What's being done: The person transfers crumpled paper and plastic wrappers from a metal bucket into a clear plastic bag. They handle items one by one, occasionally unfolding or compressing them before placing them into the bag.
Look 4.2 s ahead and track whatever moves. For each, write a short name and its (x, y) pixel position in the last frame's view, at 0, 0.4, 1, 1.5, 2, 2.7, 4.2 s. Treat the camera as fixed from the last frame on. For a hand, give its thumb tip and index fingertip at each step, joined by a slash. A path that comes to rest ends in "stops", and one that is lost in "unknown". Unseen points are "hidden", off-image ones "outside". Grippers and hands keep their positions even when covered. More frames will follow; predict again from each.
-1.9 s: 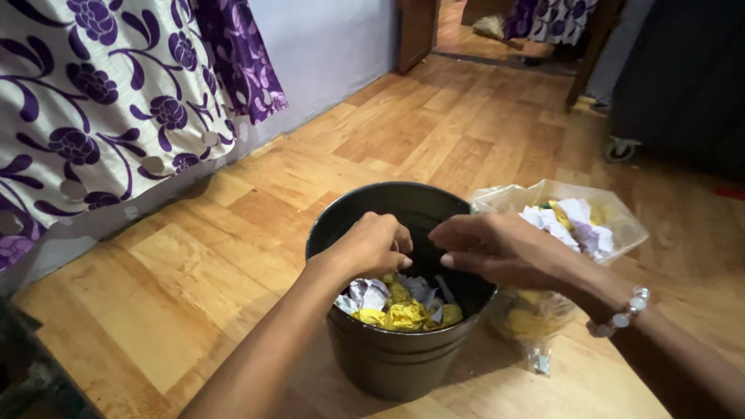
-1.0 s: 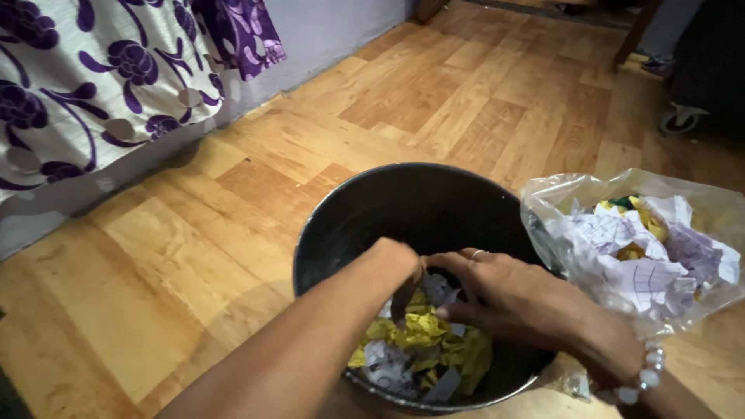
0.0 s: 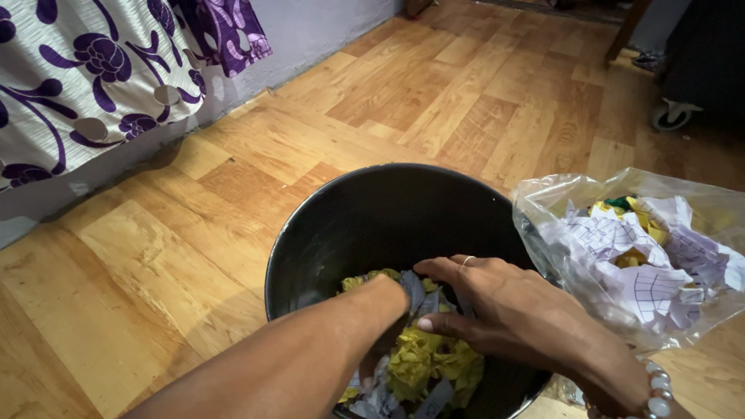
white crumpled paper bunch with yellow scrap: (375, 396) (381, 397) outside hidden hidden hidden hidden
left hand: (400, 338)/(415, 311) (404, 335)/(417, 313) (394, 328)/(406, 315) (385, 288)/(389, 274) (406, 250)/(395, 201) (409, 302)/(415, 222) (498, 176)/(504, 110)
right hand: (419, 326)/(424, 270) (420, 319)/(423, 265) (422, 319)/(423, 265) (412, 308)/(415, 228) (402, 255)/(400, 211) (417, 282)/(412, 224) (520, 168)/(500, 132)

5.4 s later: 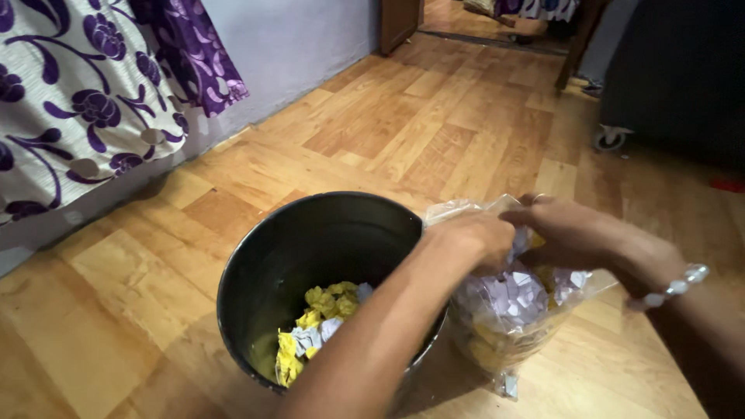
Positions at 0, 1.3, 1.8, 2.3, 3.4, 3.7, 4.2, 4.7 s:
white crumpled paper bunch with yellow scrap: (521, 241) hidden (503, 235) (504, 245) (515, 235) stops
yellow crumpled paper bunch: (347, 341) (347, 341) (347, 341) (347, 341) (347, 341) (347, 341) (347, 341) (335, 368)
left hand: (491, 264)/(494, 257) (514, 240)/(523, 228) (486, 316)/(496, 300) (502, 325)/(514, 295) (372, 266)/(379, 244) (337, 299)/(343, 270) (328, 327)/(343, 291) (355, 358)/(372, 332)
right hand: (518, 269)/(498, 225) (525, 268)/(523, 228) (526, 318)/(502, 281) (509, 315)/(512, 244) (431, 284)/(415, 248) (370, 302)/(364, 270) (370, 317)/(362, 280) (397, 302)/(371, 270)

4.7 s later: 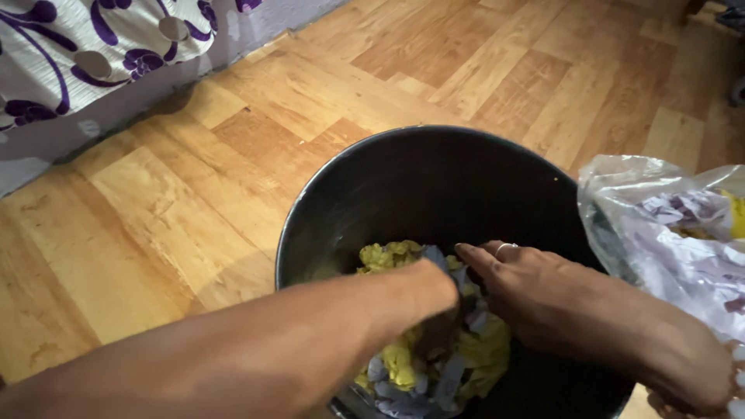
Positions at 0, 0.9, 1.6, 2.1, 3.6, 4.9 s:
yellow crumpled paper bunch: (403, 354) (421, 298) (743, 141) outside outside (731, 255)
left hand: (433, 349)/(445, 312) (396, 332)/(431, 297) outside outside (725, 217)/outside (470, 294)/(455, 252)
right hand: (504, 293)/(464, 243) (437, 300)/(437, 206) outside/(718, 91) outside outside/(741, 233) (567, 337)/(519, 253)

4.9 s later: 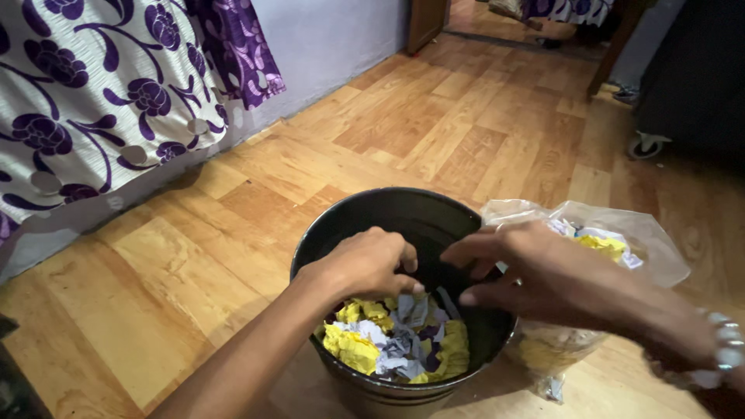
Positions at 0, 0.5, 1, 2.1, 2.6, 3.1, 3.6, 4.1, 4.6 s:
left hand: (417, 294)/(409, 269) (393, 336)/(401, 311) (395, 341)/(388, 315) (398, 346)/(396, 323) (381, 344)/(375, 323) (391, 355)/(384, 333) (396, 360)/(380, 342) (384, 363)/(374, 350) (400, 301)/(396, 229)
right hand: (467, 304)/(441, 260) (435, 326)/(413, 278) (434, 338)/(413, 286) (443, 357)/(411, 310) (434, 351)/(415, 306) (423, 335)/(418, 296) (426, 336)/(423, 301) (429, 345)/(423, 309) (424, 319)/(407, 232)

